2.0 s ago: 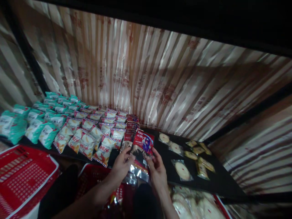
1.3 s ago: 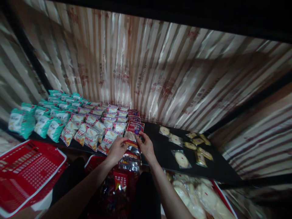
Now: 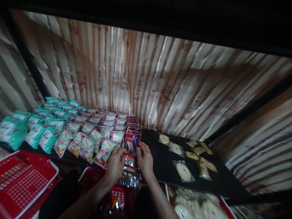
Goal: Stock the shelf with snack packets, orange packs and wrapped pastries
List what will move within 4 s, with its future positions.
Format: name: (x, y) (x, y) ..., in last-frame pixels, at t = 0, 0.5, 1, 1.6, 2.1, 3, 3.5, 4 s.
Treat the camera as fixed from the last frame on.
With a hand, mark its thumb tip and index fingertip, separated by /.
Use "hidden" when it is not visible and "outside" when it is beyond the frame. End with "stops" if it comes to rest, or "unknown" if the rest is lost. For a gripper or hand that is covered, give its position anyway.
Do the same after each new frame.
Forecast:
red and silver snack packet: (130, 148) (134, 131) (132, 127) stops
left hand: (123, 156)/(127, 151) (130, 138)/(131, 134) (131, 137)/(131, 133) (132, 137)/(132, 133) (131, 137)/(132, 133) (123, 145)/(126, 141) (127, 155)/(129, 148) (128, 157)/(130, 150)
right hand: (139, 148)/(138, 143) (141, 131)/(139, 127) (139, 128)/(136, 124) (138, 129)/(137, 126) (138, 127)/(135, 126) (138, 129)/(135, 128) (136, 128)/(134, 127) (134, 130)/(133, 128)

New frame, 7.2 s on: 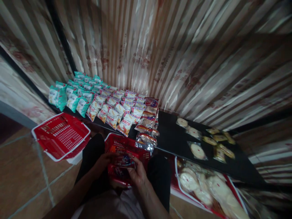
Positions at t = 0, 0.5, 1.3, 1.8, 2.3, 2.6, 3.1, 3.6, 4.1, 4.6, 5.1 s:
red and silver snack packet: (122, 162) (123, 159) (154, 129) (154, 117) (153, 114) (153, 114) (153, 113) (152, 112) stops
left hand: (115, 161)/(119, 156) (121, 153)/(120, 154) (148, 129)/(146, 122) (149, 125)/(149, 120) (147, 121)/(148, 117) (148, 119)/(149, 116) (148, 116)/(150, 114) (148, 115)/(150, 113) (148, 118)/(148, 114) (151, 122)/(151, 116) (152, 124)/(153, 117)
right hand: (130, 157)/(130, 155) (130, 164)/(129, 164) (160, 130)/(156, 134) (160, 117)/(157, 122) (157, 114)/(156, 114) (158, 112)/(159, 107) (157, 108)/(155, 109) (156, 106)/(154, 108) (155, 110)/(154, 108) (151, 108)/(150, 105) (150, 109)/(151, 106)

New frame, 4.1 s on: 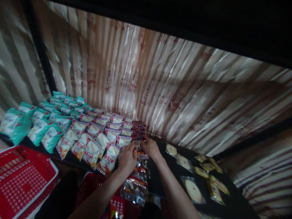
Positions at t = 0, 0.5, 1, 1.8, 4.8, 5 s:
left hand: (134, 151)/(135, 145) (139, 156)/(138, 147) stops
right hand: (142, 140)/(141, 136) (138, 138)/(137, 133) (136, 137)/(138, 133) (138, 136)/(139, 132) outside outside/(103, 214)

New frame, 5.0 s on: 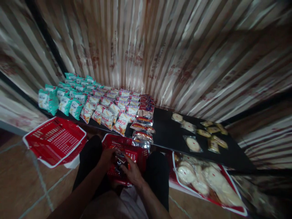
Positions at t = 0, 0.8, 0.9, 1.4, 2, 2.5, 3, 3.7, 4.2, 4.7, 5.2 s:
red and silver snack packet: (120, 162) (138, 155) (141, 156) (149, 146) (158, 136) (151, 127) (147, 123) (146, 125) (145, 123) stops
right hand: (123, 165)/(122, 154) (147, 150)/(142, 151) (150, 149)/(144, 149) (157, 148)/(159, 142) (165, 138)/(175, 131) (158, 124)/(163, 118) (154, 121)/(153, 116) (151, 121)/(153, 117) (146, 116)/(144, 112) (140, 116)/(140, 110) (140, 117)/(140, 110)

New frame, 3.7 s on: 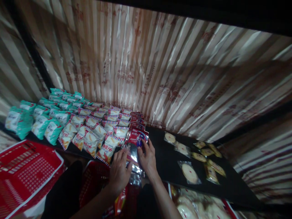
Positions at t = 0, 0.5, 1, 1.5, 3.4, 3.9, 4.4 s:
right hand: (140, 147)/(142, 140) (134, 141)/(133, 135) (127, 140)/(129, 132) (128, 140)/(129, 132) (108, 200)/(106, 193) (106, 194)/(107, 187) (111, 187)/(110, 185)

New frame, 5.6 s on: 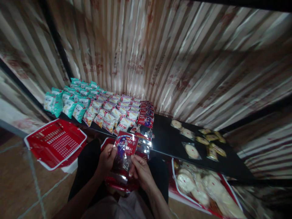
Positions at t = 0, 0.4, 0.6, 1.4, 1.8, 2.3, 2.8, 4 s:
red and silver snack packet: (123, 157) (125, 163) (129, 161) (147, 153) (151, 143) (155, 114) (151, 106) (146, 104)
left hand: (117, 148)/(116, 153) (128, 153)/(126, 156) (134, 154)/(133, 157) unknown
right hand: (132, 155)/(130, 163) (135, 160)/(130, 160) (132, 163)/(133, 153) (155, 152)/(151, 148) (160, 145)/(157, 139) (161, 115)/(164, 111) (155, 105)/(156, 102) (149, 104)/(149, 105)

